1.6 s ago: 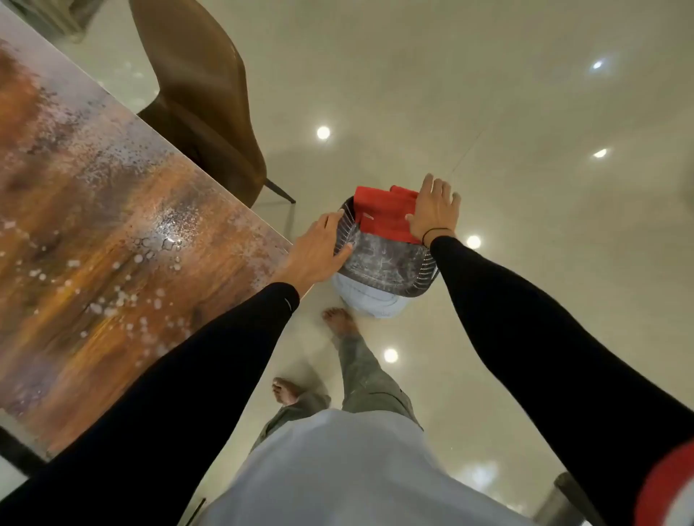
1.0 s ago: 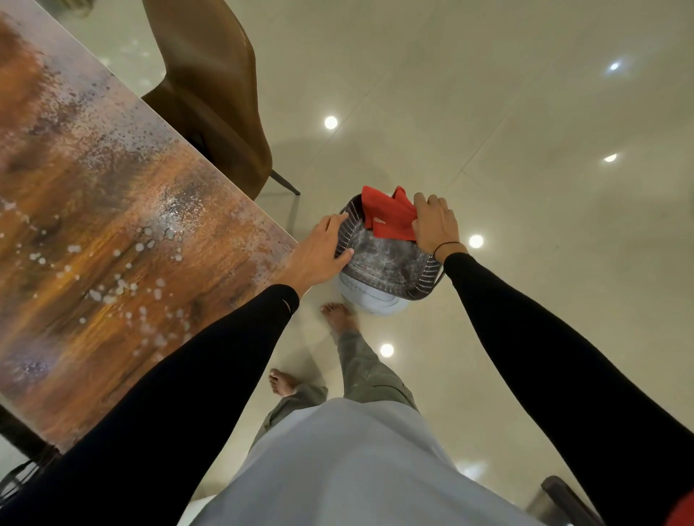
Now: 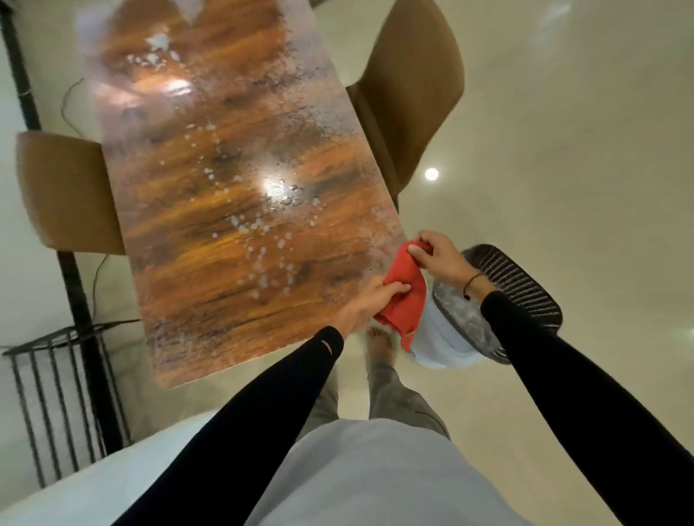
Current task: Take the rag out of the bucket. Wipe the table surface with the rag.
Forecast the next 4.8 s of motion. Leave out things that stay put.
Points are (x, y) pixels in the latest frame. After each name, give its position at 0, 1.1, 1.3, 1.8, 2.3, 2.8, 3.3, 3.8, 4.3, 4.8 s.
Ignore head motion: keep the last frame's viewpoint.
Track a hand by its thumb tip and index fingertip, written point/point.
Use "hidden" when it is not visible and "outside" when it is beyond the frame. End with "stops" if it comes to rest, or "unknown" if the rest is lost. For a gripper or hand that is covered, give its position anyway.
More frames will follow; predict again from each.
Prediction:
red rag: (404, 293) (271, 281) (266, 262) (215, 320) (260, 262) (185, 329) (171, 361) (157, 367) (161, 369) (145, 345)
left hand: (408, 287)/(410, 290) (178, 364)/(161, 370) (165, 365)/(146, 372) (145, 360)/(158, 362) (130, 361)/(162, 351) (119, 364)/(156, 355) (107, 380)/(158, 360) (104, 395)/(158, 369) (98, 401)/(150, 367) (92, 401)/(143, 369)
right hand: (414, 249)/(421, 256) (263, 293)/(261, 268) (266, 259)/(258, 242) (210, 326)/(206, 320) (254, 250)/(269, 237) (191, 344)/(171, 333) (186, 380)/(157, 379) (174, 384)/(149, 384) (186, 383)/(160, 389) (152, 354)/(128, 343)

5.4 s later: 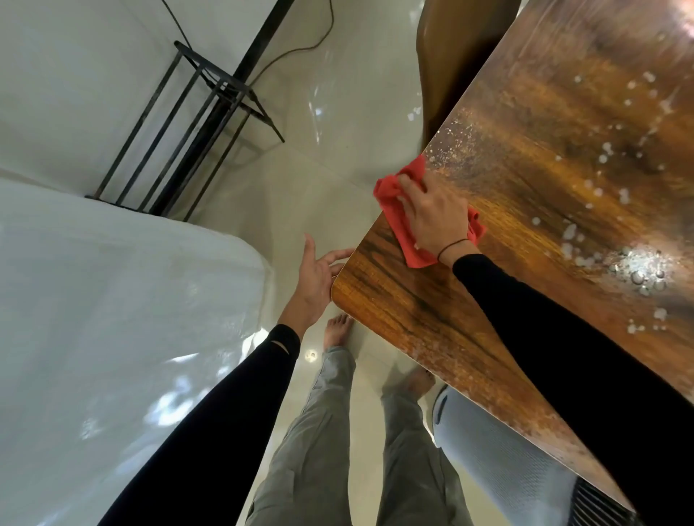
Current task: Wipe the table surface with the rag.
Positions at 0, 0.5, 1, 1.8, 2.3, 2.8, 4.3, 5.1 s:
red rag: (423, 213) (389, 284) (419, 231) (472, 230) (460, 349) (492, 288) (610, 330) (658, 372)
left hand: (307, 234)/(352, 257) (307, 232)/(354, 254) (312, 231)/(357, 254) (364, 246)/(359, 242) (372, 250)/(368, 242) (402, 261)/(402, 258) (521, 299)/(516, 300) (570, 344)/(566, 348)
right hand: (401, 191)/(404, 176) (364, 294)/(353, 268) (389, 218)/(392, 200) (454, 205)/(458, 192) (438, 346)/(420, 325) (478, 268)/(482, 247) (608, 307)/(619, 292) (660, 349)/(661, 332)

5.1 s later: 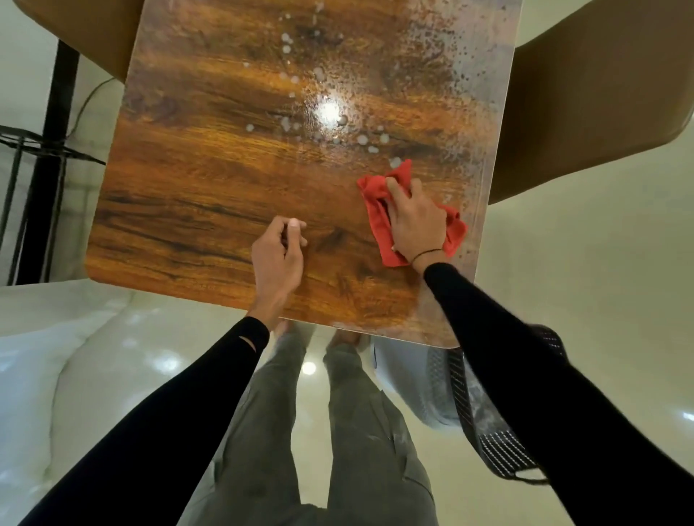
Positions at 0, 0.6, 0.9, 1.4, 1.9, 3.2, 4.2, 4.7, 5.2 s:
red rag: (408, 215) (407, 333) (431, 325) (434, 318) (452, 294) (461, 240) (465, 226) (465, 145) (431, 205)
left hand: (290, 219)/(302, 226) (281, 215)/(297, 227) (299, 231)/(313, 242) (321, 239)/(332, 249) (376, 306)/(391, 310) (436, 300)/(442, 303) (439, 284)/(447, 285) (425, 259)/(432, 258) (371, 254)/(377, 255)
right hand: (392, 192)/(395, 178) (383, 315)/(395, 294) (431, 304)/(452, 294) (416, 320)/(411, 289) (433, 292)/(433, 271) (446, 242)/(429, 230) (460, 231)/(434, 224) (454, 151)/(435, 129) (423, 225)/(403, 222)

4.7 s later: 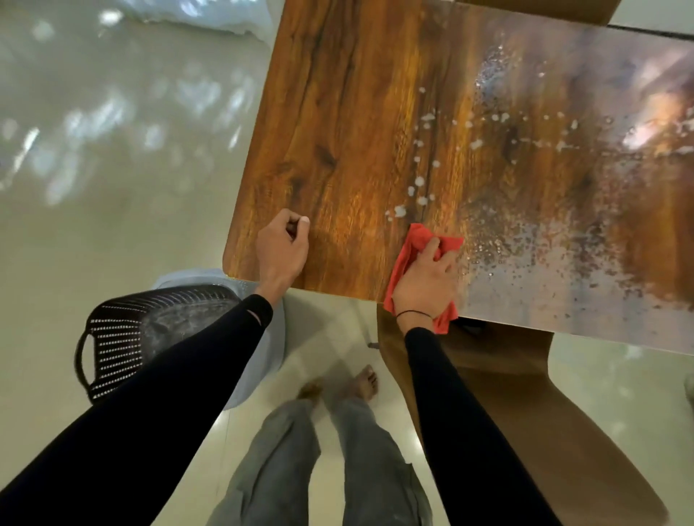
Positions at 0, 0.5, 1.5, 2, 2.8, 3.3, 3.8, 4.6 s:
red rag: (423, 277) (362, 244) (397, 209) (432, 77) (427, 180) (497, 183) (457, 246) (455, 294)
left hand: (303, 216)/(304, 227) (306, 164)/(307, 176) (318, 122)/(322, 133) (322, 101)/(327, 112) (369, 119)/(370, 130) (366, 125)/(367, 136) (390, 151)/(388, 163) (444, 205)/(443, 216)
right hand: (415, 265)/(435, 244) (342, 237)/(343, 216) (373, 211)/(363, 194) (414, 57)/(420, 49) (402, 180)/(399, 164) (503, 155)/(513, 156) (431, 245)/(432, 224) (436, 286)/(433, 265)

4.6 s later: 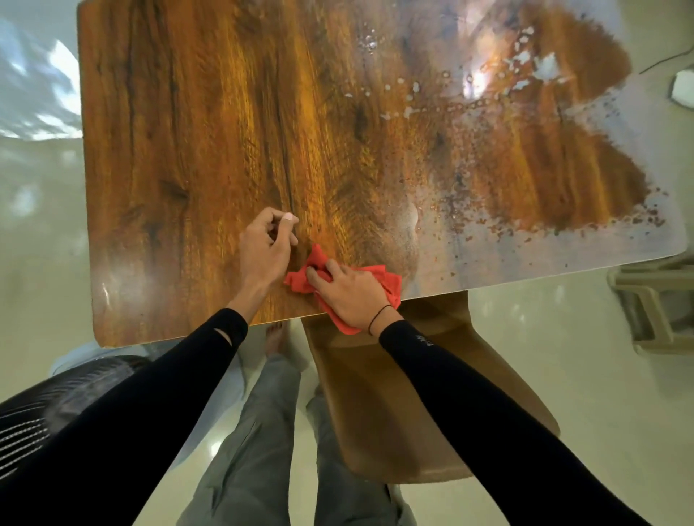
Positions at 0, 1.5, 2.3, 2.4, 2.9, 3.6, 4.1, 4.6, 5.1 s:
red rag: (344, 290) (533, 247) (503, 259) (540, 253) (549, 254) (663, 234) (663, 221) (643, 175) (622, 175)
left hand: (289, 214)/(295, 224) (421, 225)/(427, 234) (440, 210)/(450, 222) (458, 208)/(468, 220) (506, 218)/(510, 227) (578, 212)/(577, 219) (589, 196)/(589, 204) (568, 167)/(570, 176) (561, 135)/(557, 152)
right hand: (323, 288)/(315, 267) (530, 235)/(538, 215) (494, 252)/(492, 232) (531, 243)/(532, 225) (533, 251)/(547, 223) (658, 224)/(664, 207) (650, 211)/(647, 197) (629, 163)/(629, 148) (604, 168)/(600, 155)

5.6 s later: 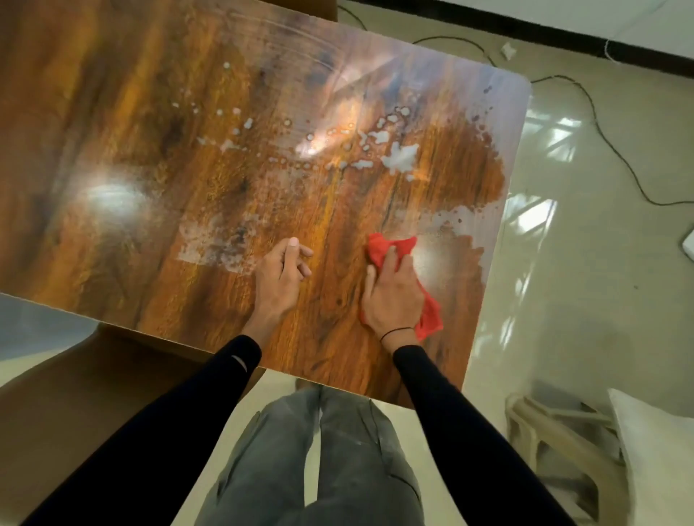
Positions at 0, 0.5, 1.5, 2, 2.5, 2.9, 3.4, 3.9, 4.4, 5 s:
red rag: (398, 285) (412, 247) (339, 255) (292, 258) (200, 262) (203, 197) (193, 262) (189, 190) (177, 288) (147, 262)
left hand: (291, 236)/(310, 255) (241, 244)/(267, 259) (194, 245)/(220, 258) (160, 247)/(191, 257) (116, 249)/(151, 258) (97, 257)/(130, 262) (85, 246)/(104, 252) (80, 267)/(90, 270) (47, 307)/(56, 311) (70, 315)/(93, 312)
right hand: (375, 263)/(393, 251) (392, 229)/(401, 224) (318, 245)/(326, 232) (277, 240)/(294, 226) (178, 265)/(169, 241) (178, 186)/(183, 169) (167, 278)/(160, 261) (160, 179)/(172, 165) (157, 306)/(141, 287) (125, 267)/(121, 247)

